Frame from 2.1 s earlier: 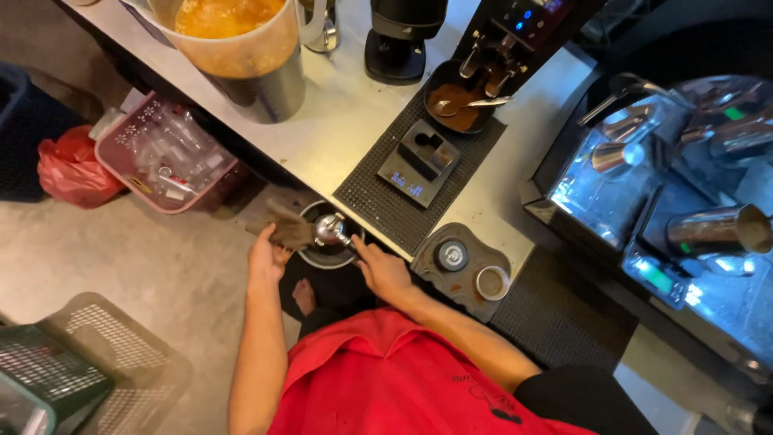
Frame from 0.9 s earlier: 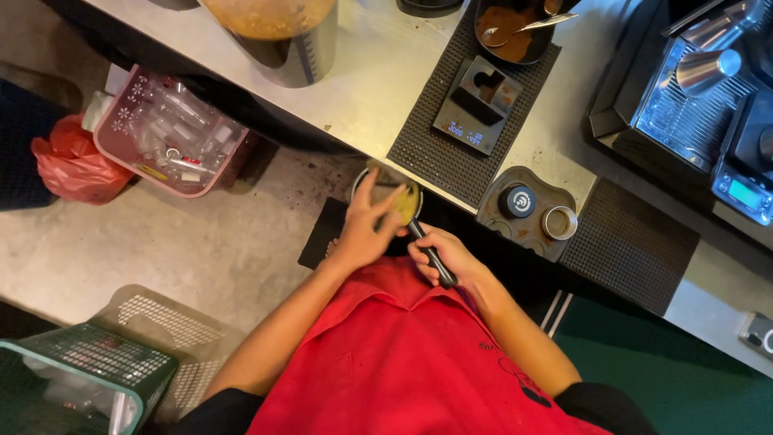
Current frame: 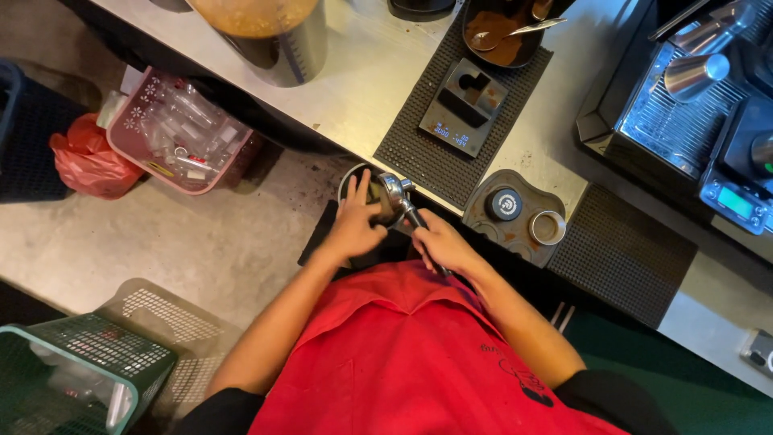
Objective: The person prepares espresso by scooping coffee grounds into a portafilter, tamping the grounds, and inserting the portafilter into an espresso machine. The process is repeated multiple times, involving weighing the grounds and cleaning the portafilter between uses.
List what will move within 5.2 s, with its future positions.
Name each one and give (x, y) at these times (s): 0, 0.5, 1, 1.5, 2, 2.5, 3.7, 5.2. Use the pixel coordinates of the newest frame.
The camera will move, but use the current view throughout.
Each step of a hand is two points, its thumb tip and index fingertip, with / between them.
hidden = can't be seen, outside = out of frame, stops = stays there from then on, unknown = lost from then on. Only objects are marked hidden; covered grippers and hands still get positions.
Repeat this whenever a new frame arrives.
black-handled portafilter: (406, 205) (386, 200) (384, 204) (500, 234) (601, 262) (534, 155) (502, 79) (502, 79)
brown cleaning cloth: (377, 201) (356, 200) (326, 197) (361, 192) stops
metal dosing ring: (547, 227) (547, 227) (547, 227) (547, 227) (575, 224) (509, 144) (479, 73) (479, 73)
metal spoon: (512, 33) (512, 33) (512, 33) (512, 33) (512, 33) (512, 33) (512, 33) (541, 20)
left hand: (381, 232)/(381, 224) (371, 206)/(370, 198) (320, 184)/(293, 191) (462, 213)/(475, 188) (580, 248)/(603, 213) (519, 181)/(511, 106) (420, 87)/(415, 58) (420, 85)/(417, 59)
right hand: (416, 237)/(406, 230) (401, 238)/(401, 206) (397, 236)/(397, 209) (492, 264)/(497, 252) (595, 286)/(592, 281) (537, 183)/(539, 168) (535, 93)/(544, 78) (555, 28)/(551, 18)

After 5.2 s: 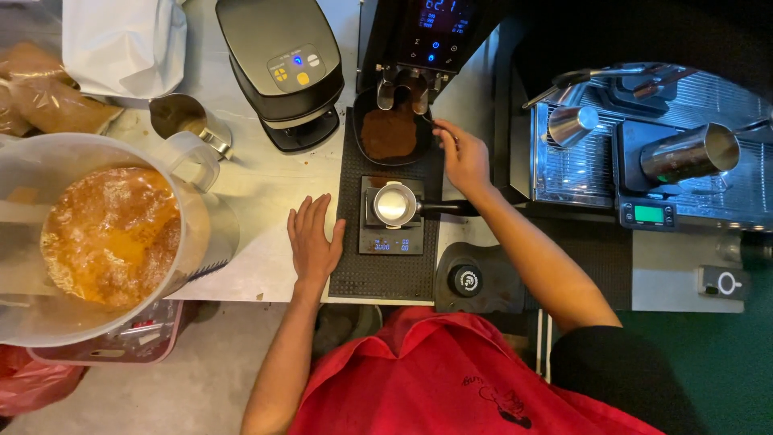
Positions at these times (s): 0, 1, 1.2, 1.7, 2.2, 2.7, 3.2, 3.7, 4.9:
metal spoon: (425, 118) (427, 137) (440, 138) (435, 205) (420, 129) (432, 141) (427, 147) (443, 204) (440, 189)
right hand: (443, 133)/(435, 123) (449, 132)/(440, 129) (468, 133)/(457, 127) (463, 220)/(453, 214) (435, 135)/(428, 125) (456, 138)/(446, 137) (460, 141)/(449, 139) (475, 216)/(465, 208) (479, 185)/(466, 180)

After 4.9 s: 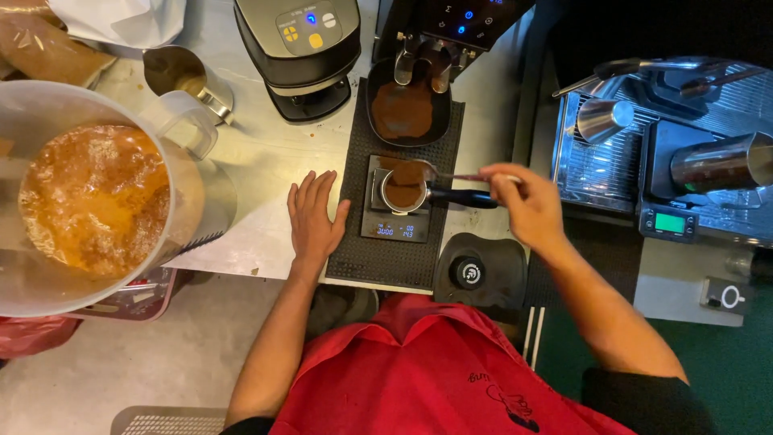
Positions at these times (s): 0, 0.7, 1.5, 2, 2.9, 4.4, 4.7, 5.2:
black-handled portafilter: (429, 193) (429, 193) (429, 193) (429, 193) (509, 308) (511, 327) stops
metal dosing ring: (403, 191) (403, 191) (403, 191) (403, 191) (495, 282) (513, 257) stops
metal spoon: (453, 176) (442, 113) (461, 170) (445, 119) (423, 113) stops
round black coffee distributor: (467, 272) (467, 272) (467, 272) (467, 272) (467, 272) (481, 273) (525, 323) (522, 315)
left hand: (349, 200)/(336, 174) (350, 201)/(335, 176) (350, 200)/(336, 175) (350, 201)/(335, 176) (341, 201)/(331, 177) (482, 303)/(490, 267) (524, 347)/(538, 309) (527, 341)/(525, 337)
right hand: (496, 177)/(482, 170) (467, 119)/(457, 113) (508, 178)/(494, 168) (480, 123)/(471, 116) (509, 325)/(504, 341) (507, 344)/(502, 357) stops

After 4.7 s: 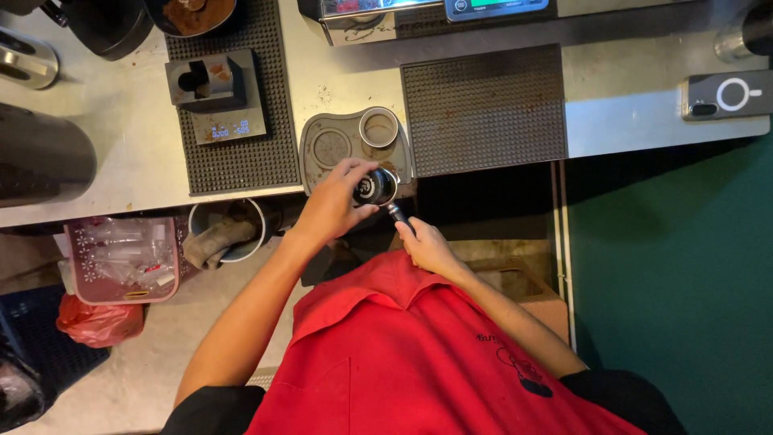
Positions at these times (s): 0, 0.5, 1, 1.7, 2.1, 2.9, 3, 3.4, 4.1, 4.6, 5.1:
black-handled portafilter: (390, 207) (393, 206) (391, 204) (390, 197) (374, 198) (243, 141) (223, 126) (181, 108) (98, 33) (88, 20) (92, 21)
round black coffee distributor: (373, 186) (380, 182) (373, 181) (336, 146) stops
left hand: (374, 212)/(378, 165) (385, 206)/(386, 204) (378, 202)/(386, 162) (390, 194)/(376, 160) (374, 200)/(362, 162) (18, 18)/outside (6, 4)/outside (4, 17)/outside (128, 116)/(113, 127) (176, 124)/(161, 116) (178, 125)/(162, 115)
right hand: (399, 223)/(403, 241) (399, 223)/(402, 240) (402, 222)/(404, 240) (405, 214)/(412, 230) (389, 214)/(397, 234) (257, 166)/(263, 183) (237, 152)/(243, 170) (195, 131)/(207, 156) (110, 60)/(131, 75) (58, 20)/(84, 35) (70, 22)/(92, 36)

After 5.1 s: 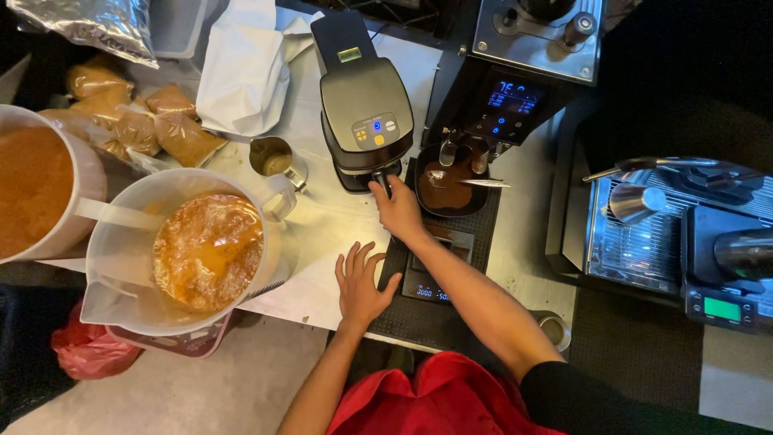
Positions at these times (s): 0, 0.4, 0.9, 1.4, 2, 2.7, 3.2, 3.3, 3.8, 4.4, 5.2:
black-handled portafilter: (380, 180) (392, 206) (553, 333) (598, 340) (601, 342) (744, 382) outside outside outside outside outside
black scale with green display: (722, 278) (722, 278) (722, 278) (722, 278) (722, 278) (722, 278) (722, 278) (722, 278) (722, 278) (722, 278) (760, 289)
steel pitcher with green sticker: (744, 253) (744, 253) (744, 253) (744, 253) (744, 253) (744, 253) (744, 253) (744, 253) (744, 253) (744, 253) outside
left hand: (401, 274)/(384, 257) (398, 273)/(387, 257) (555, 360)/(555, 347) (599, 358)/(600, 358) (604, 355)/(596, 364) (751, 409)/(747, 398) (696, 360)/(688, 348) (698, 356)/(686, 346) (758, 369)/(754, 359) (661, 317)/(632, 281) (735, 326)/(719, 282)
right hand: (375, 183)/(376, 191) (395, 228)/(403, 222) (575, 372)/(579, 329) outside outside (709, 426)/(696, 380) outside outside outside (743, 323)/(725, 307) outside

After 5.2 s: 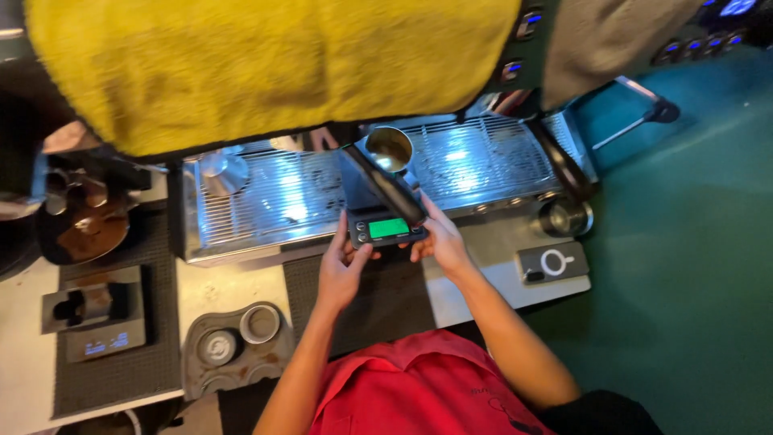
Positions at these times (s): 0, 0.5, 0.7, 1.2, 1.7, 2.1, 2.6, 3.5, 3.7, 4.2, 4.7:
black-handled portafilter: (374, 174) (374, 174) (374, 174) (374, 174) (374, 174) (374, 174) (269, 171) (261, 173) (254, 172) (254, 260) outside
black scale with green display: (382, 202) (460, 182) (460, 178) (460, 178) (460, 178) (460, 178) (460, 178) (460, 178) (460, 178) (460, 178) hidden
steel pitcher with green sticker: (389, 155) (473, 146) (470, 142) (470, 142) (470, 142) (470, 142) (470, 142) (470, 142) (470, 142) (470, 142) hidden
left hand: (369, 246)/(345, 211) (453, 222)/(426, 191) (439, 239)/(420, 217) (437, 271)/(426, 252) (439, 273)/(427, 254) (425, 275)/(421, 264) (295, 339)/(296, 327) (247, 349)/(254, 336) (249, 352)/(254, 339) (160, 427)/(160, 416) outside
right hand: (424, 218)/(422, 192) (496, 196)/(490, 176) (511, 201)/(500, 192) (553, 210)/(540, 214) (686, 92)/outside (488, 220)/(459, 211) (268, 162)/(269, 153) (264, 169)/(271, 158) (259, 166)/(265, 155) (277, 293)/(267, 286) outside/(113, 434)

